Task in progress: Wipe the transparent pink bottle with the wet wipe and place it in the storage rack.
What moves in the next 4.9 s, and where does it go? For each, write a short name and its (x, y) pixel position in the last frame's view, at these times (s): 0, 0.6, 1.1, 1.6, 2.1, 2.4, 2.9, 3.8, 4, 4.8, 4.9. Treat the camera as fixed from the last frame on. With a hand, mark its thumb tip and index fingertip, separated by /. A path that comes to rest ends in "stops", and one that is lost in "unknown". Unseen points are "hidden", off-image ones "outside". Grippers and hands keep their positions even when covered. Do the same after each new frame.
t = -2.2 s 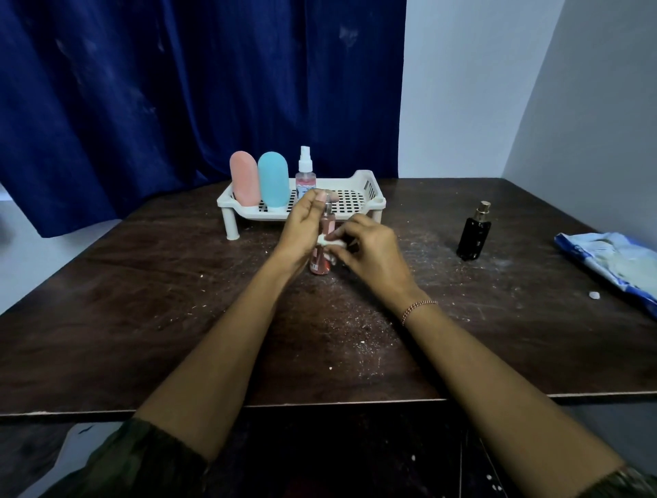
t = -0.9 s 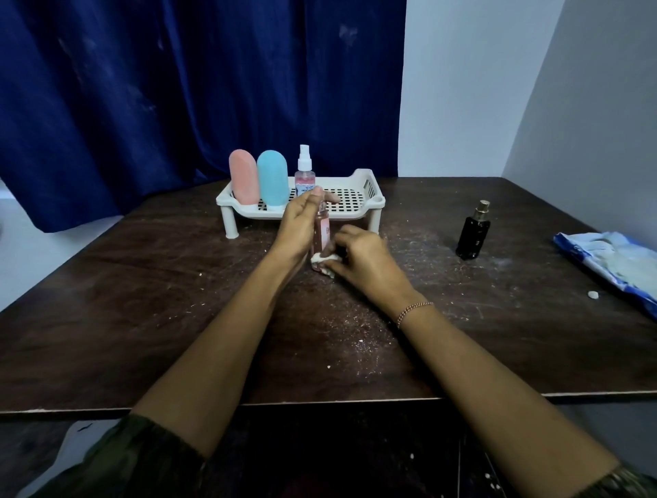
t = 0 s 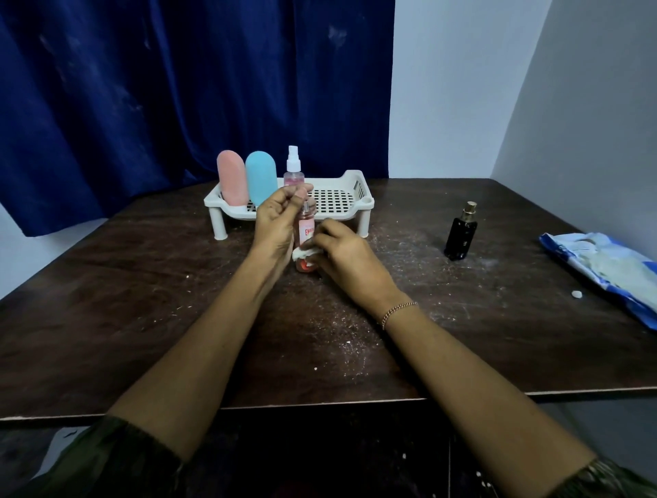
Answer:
white wet wipe: (304, 255) (321, 227) (318, 229) (316, 231) (316, 231) (326, 226) (318, 239) (310, 272) (310, 274) (314, 265) (306, 271)
left hand: (303, 190)/(310, 189) (318, 196)/(314, 195) (316, 196)/(313, 196) (315, 196)/(311, 196) (315, 197)/(313, 197) (317, 196)/(316, 197) (310, 194)/(307, 196) (299, 194)/(300, 194) (292, 193)/(298, 194) (292, 197)/(295, 199) (287, 195)/(292, 198)
right hand: (313, 261)/(308, 247) (327, 228)/(328, 215) (324, 229)/(322, 216) (324, 233)/(320, 220) (324, 233)/(319, 219) (331, 228)/(329, 216) (320, 240)/(321, 230) (310, 276)/(310, 265) (310, 278)/(309, 267) (308, 268)/(310, 258) (301, 273)/(303, 263)

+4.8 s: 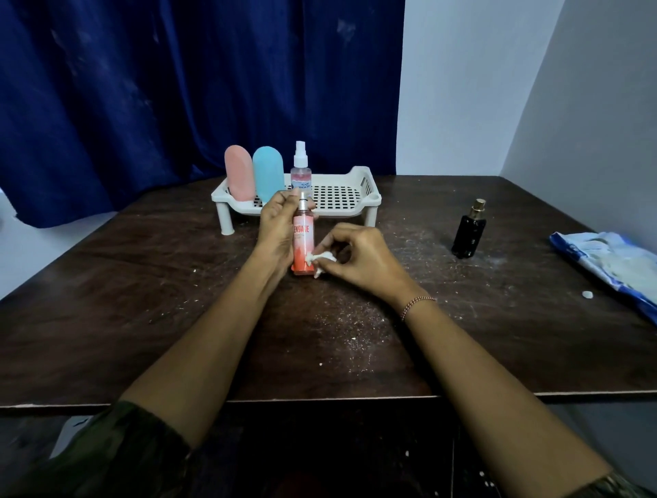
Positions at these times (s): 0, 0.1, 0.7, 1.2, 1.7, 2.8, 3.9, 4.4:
transparent pink spray bottle: (303, 238) (301, 236) (314, 245) (299, 239) (305, 245) (303, 217) (307, 209) (326, 216)
white wet wipe: (320, 261) (312, 267) (330, 227) (309, 255) (323, 230) (320, 230) (318, 231) (330, 221)
left hand: (298, 193)/(302, 194) (294, 191)/(299, 194) (325, 197)/(330, 201) (311, 188)/(312, 194) (321, 193)/(329, 198) (294, 189)/(307, 199) (300, 183)/(321, 197) (327, 194)/(347, 198)
right hand: (314, 264)/(316, 254) (306, 269)/(309, 259) (328, 227)/(331, 215) (308, 262)/(309, 247) (322, 230)/(325, 218) (314, 234)/(320, 221) (321, 228)/(323, 216) (339, 217)/(341, 206)

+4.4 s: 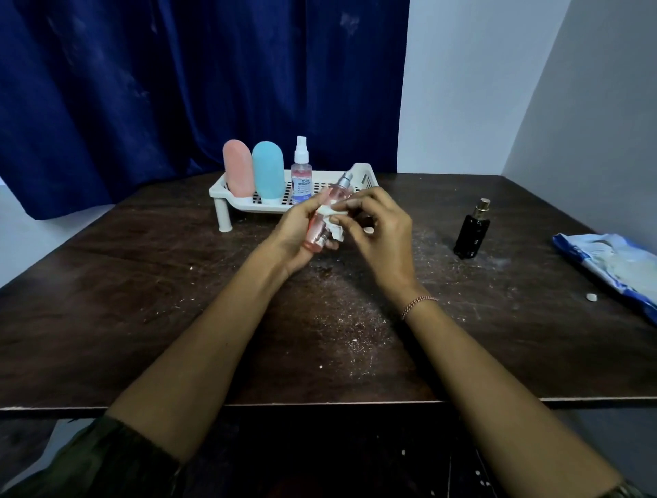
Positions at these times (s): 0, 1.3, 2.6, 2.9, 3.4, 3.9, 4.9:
transparent pink spray bottle: (327, 214) (332, 214) (341, 213) (332, 215) (328, 214) (313, 205) (311, 202)
white wet wipe: (332, 219) (354, 213) (364, 209) (351, 213) (324, 213) (320, 216) (320, 230)
left hand: (329, 192)/(350, 196) (344, 215)/(338, 204) (337, 194)/(347, 206) (332, 187)/(351, 198) (320, 194)/(341, 200) (308, 172)/(337, 189) (299, 178)/(326, 191)
right hand: (341, 215)/(343, 204) (352, 213)/(354, 217) (360, 202)/(360, 196) (340, 214)/(350, 205) (329, 225)/(331, 209) (319, 235)/(323, 206) (308, 250)/(327, 223)

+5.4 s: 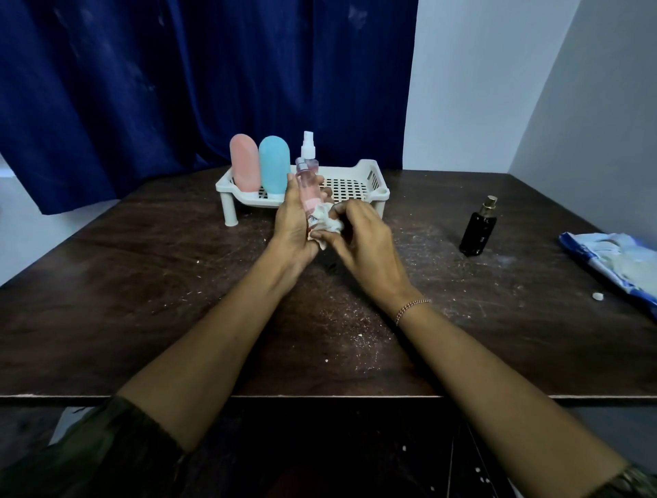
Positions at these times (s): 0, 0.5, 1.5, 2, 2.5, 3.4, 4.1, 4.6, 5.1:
transparent pink spray bottle: (310, 196) (303, 188) (354, 193) (346, 167) (339, 170) stops
white wet wipe: (324, 223) (337, 230) (335, 267) stops
left hand: (295, 172)/(324, 182) (287, 161)/(309, 166) (349, 193)/(345, 188) (329, 186)/(337, 175) (320, 179)/(329, 171) (314, 178)/(326, 171) (311, 173)/(319, 170) (311, 170)/(316, 168) (321, 176)/(332, 174)
right hand: (322, 227)/(336, 216) (338, 219)/(341, 232) (347, 212)/(361, 189) (344, 178)/(357, 156) (343, 180)/(353, 156) (352, 190)/(354, 160) (350, 193)/(352, 161) (355, 192)/(361, 157) (367, 184)/(373, 144)

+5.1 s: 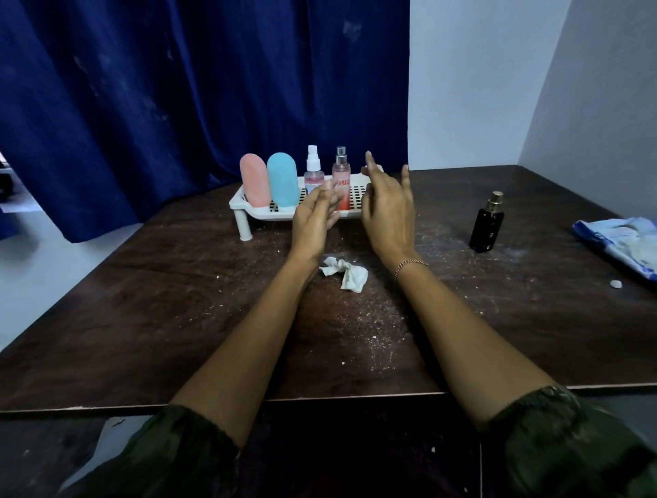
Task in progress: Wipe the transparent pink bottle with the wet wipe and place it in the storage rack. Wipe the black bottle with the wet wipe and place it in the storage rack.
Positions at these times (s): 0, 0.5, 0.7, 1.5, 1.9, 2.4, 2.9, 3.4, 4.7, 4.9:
white wet wipe: (346, 273) (346, 273) (346, 273) (346, 273) (346, 273) (346, 273) (346, 273) (346, 273) (362, 219) (368, 216)
black bottle with gold cap: (487, 225) (487, 225) (485, 223) (478, 216) (473, 216) (398, 220) (350, 229) (344, 235) (338, 236) (338, 236)
left hand: (327, 187)/(337, 183) (404, 171)/(410, 176) (438, 177)/(441, 183) (479, 222)/(478, 219) (467, 222)/(468, 226) (400, 224)/(399, 204) (353, 222)/(348, 209) (346, 222)/(345, 214) (337, 211)/(332, 205) (336, 206)/(333, 203)
right hand: (372, 190)/(374, 151) (444, 179)/(448, 138) (487, 183)/(496, 143) (496, 197)/(496, 187) (481, 200)/(478, 188) (412, 225)/(410, 186) (365, 223)/(368, 182) (357, 236)/(352, 203) (372, 222)/(366, 209) (371, 219)/(370, 205)

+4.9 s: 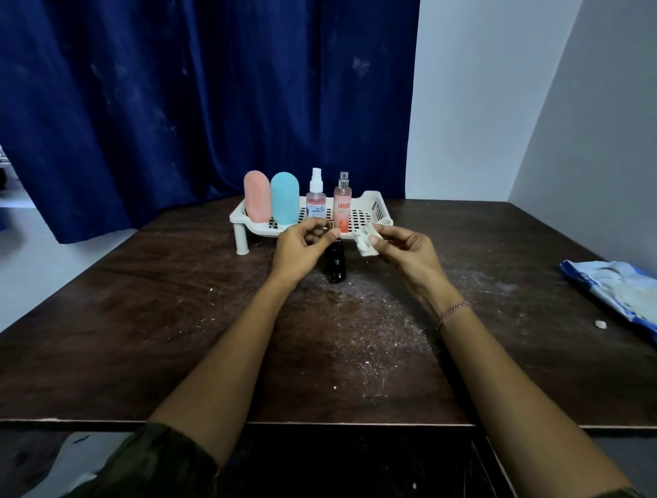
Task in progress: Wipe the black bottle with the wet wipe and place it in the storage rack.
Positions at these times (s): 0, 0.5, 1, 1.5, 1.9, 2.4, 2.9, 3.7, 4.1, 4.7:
white wet wipe: (366, 240) (361, 239) (347, 248) (352, 246) (351, 247) (344, 254) (339, 253) (334, 269) (330, 275) (333, 283)
right hand: (369, 244)/(369, 230) (364, 241)/(360, 225) (356, 250)/(350, 238) (359, 247)/(353, 235) (358, 248)/(353, 237) (346, 261)/(348, 249) (342, 260)/(342, 250) (338, 274)/(336, 265) (333, 279)/(333, 269) (336, 286)/(336, 276)

